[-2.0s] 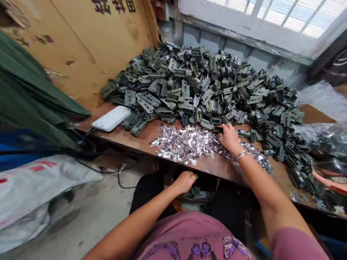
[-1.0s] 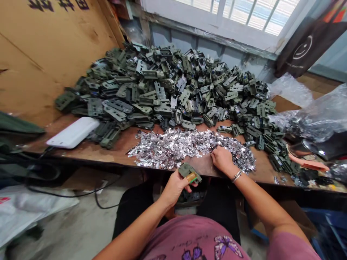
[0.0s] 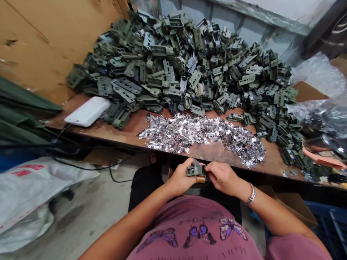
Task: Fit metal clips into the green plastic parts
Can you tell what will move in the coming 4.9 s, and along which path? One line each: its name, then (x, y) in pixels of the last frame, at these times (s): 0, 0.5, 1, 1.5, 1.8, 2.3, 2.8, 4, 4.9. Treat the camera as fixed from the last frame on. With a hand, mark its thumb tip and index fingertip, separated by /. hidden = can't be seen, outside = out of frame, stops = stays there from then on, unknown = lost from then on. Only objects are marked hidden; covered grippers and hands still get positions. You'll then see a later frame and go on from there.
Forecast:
green plastic part: (196, 170) (196, 172) (195, 173) (192, 170) (191, 174) (191, 168) (194, 164) (176, 174) hidden
left hand: (205, 180)/(201, 168) (204, 180)/(203, 169) (204, 183)/(202, 172) (200, 178)/(197, 163) (197, 167)/(198, 161) (199, 159)/(198, 156) (198, 170)/(195, 165) (175, 157)/(181, 166) (201, 169)/(197, 172)
right hand: (210, 172)/(204, 173) (210, 173)/(205, 174) (207, 174)/(205, 178) (203, 166)/(200, 161) (203, 161)/(197, 157) (207, 152)/(209, 152) (201, 162)/(197, 164) (216, 158)/(213, 157) (236, 121)/(234, 118)

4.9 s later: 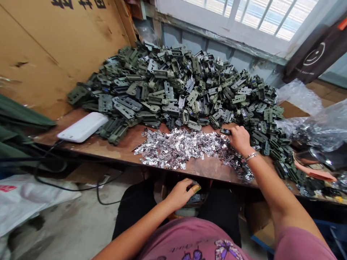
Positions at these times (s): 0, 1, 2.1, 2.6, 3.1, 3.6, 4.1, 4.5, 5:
green plastic part: (227, 132) (192, 182) (191, 185) (189, 188) (185, 186) (191, 182) (191, 183) (182, 183) (173, 202)
left hand: (198, 186)/(194, 190) (201, 188)/(195, 182) (200, 193)/(195, 180) (193, 185)/(197, 180) (192, 175)/(191, 173) (197, 186)/(195, 180) (195, 191)/(191, 184) (188, 180)/(183, 188) (183, 181)/(183, 190)
right hand: (231, 136)/(230, 133) (220, 159)/(220, 159) (204, 179)/(204, 176) (201, 176)/(196, 175) (206, 161)/(207, 164) (198, 178)/(196, 181) (198, 182)/(192, 183) (230, 141)/(230, 137) (238, 134)/(240, 130)

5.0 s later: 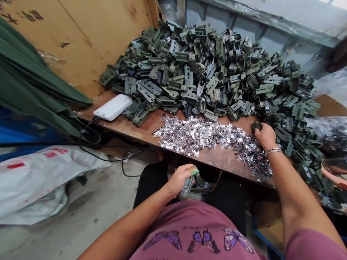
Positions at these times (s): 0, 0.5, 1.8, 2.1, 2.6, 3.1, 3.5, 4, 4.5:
green plastic part: (256, 127) (210, 169) (208, 167) (207, 173) (206, 174) (205, 177) (206, 178) (205, 176) (203, 176)
left hand: (197, 167)/(196, 175) (208, 176)/(209, 171) (214, 175)/(208, 168) (213, 182)/(210, 169) (210, 184)/(206, 175) (210, 185)/(208, 173) (209, 188)/(203, 180) (209, 185)/(206, 175) (208, 187)/(203, 176)
right hand: (257, 129)/(260, 125) (215, 176)/(216, 163) (220, 164)/(222, 168) (220, 175)/(218, 175) (223, 174)/(218, 173) (221, 176)/(218, 170) (217, 180)/(210, 173) (215, 181)/(210, 176) (214, 182)/(208, 178)

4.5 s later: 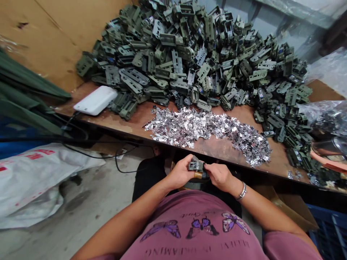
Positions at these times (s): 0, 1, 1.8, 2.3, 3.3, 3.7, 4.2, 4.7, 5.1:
left hand: (203, 176)/(198, 167) (202, 176)/(198, 167) (200, 173)/(193, 163) (197, 169)/(198, 160) (201, 159)/(200, 159) (203, 168)/(201, 161) (197, 170)/(195, 165) (197, 171)/(195, 165) (194, 175)/(194, 169)
right hand: (209, 171)/(202, 167) (208, 170)/(203, 163) (210, 164)/(208, 158) (202, 161)/(199, 152) (220, 150)/(221, 154) (201, 161)/(199, 162) (201, 163)/(197, 166) (200, 164)/(197, 165) (199, 167)/(192, 169)

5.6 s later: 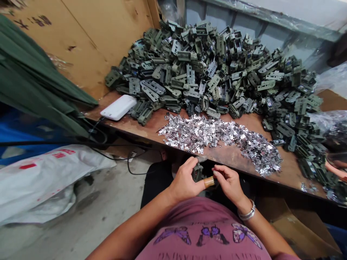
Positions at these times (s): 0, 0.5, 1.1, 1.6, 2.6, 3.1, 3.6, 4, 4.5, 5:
green plastic part: (197, 171) (196, 167) (179, 188) (189, 165) hidden hidden hidden hidden hidden hidden
green plastic part: (234, 111) (234, 111) (234, 111) (234, 111) (234, 109) (220, 166) (207, 165) (211, 164) (212, 163) (214, 174)
left hand: (212, 178)/(202, 172) (202, 170)/(198, 172) (191, 173)/(186, 179) (183, 154)/(187, 155) (201, 187)/(201, 184) (214, 168)/(220, 162) (215, 166)/(209, 165) (219, 167)/(213, 164) (219, 170)/(212, 163) (221, 182)/(215, 170)
right hand: (215, 173)/(212, 169) (211, 178)/(208, 177) (220, 175)/(218, 172) (220, 179)/(220, 176) (231, 115)/(234, 109) (223, 165)/(222, 166) (231, 149)/(230, 150) (230, 156)/(228, 158) (225, 160)/(225, 163) (229, 174)/(226, 177)

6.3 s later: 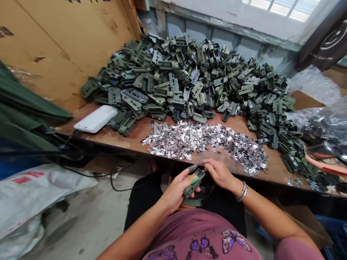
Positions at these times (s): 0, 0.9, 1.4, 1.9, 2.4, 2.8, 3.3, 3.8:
green plastic part: (194, 181) (192, 178) (194, 174) (185, 174) (172, 183) hidden hidden hidden
green plastic part: (200, 118) (200, 118) (200, 118) (200, 118) (200, 118) (198, 118) (198, 118) (206, 122)
left hand: (198, 176)/(199, 170) (199, 173)/(198, 166) (200, 181)/(198, 173) (191, 173)/(187, 180) (172, 168)/(177, 176) (198, 171)/(194, 167) (211, 180)/(210, 179) (203, 156)/(204, 162)
right hand: (205, 164)/(200, 164) (206, 159)/(207, 163) (200, 172)/(196, 174) (210, 159)/(207, 155) (209, 133)/(208, 131) (200, 122)/(202, 117) (201, 120)/(201, 116) (206, 128)/(209, 122)

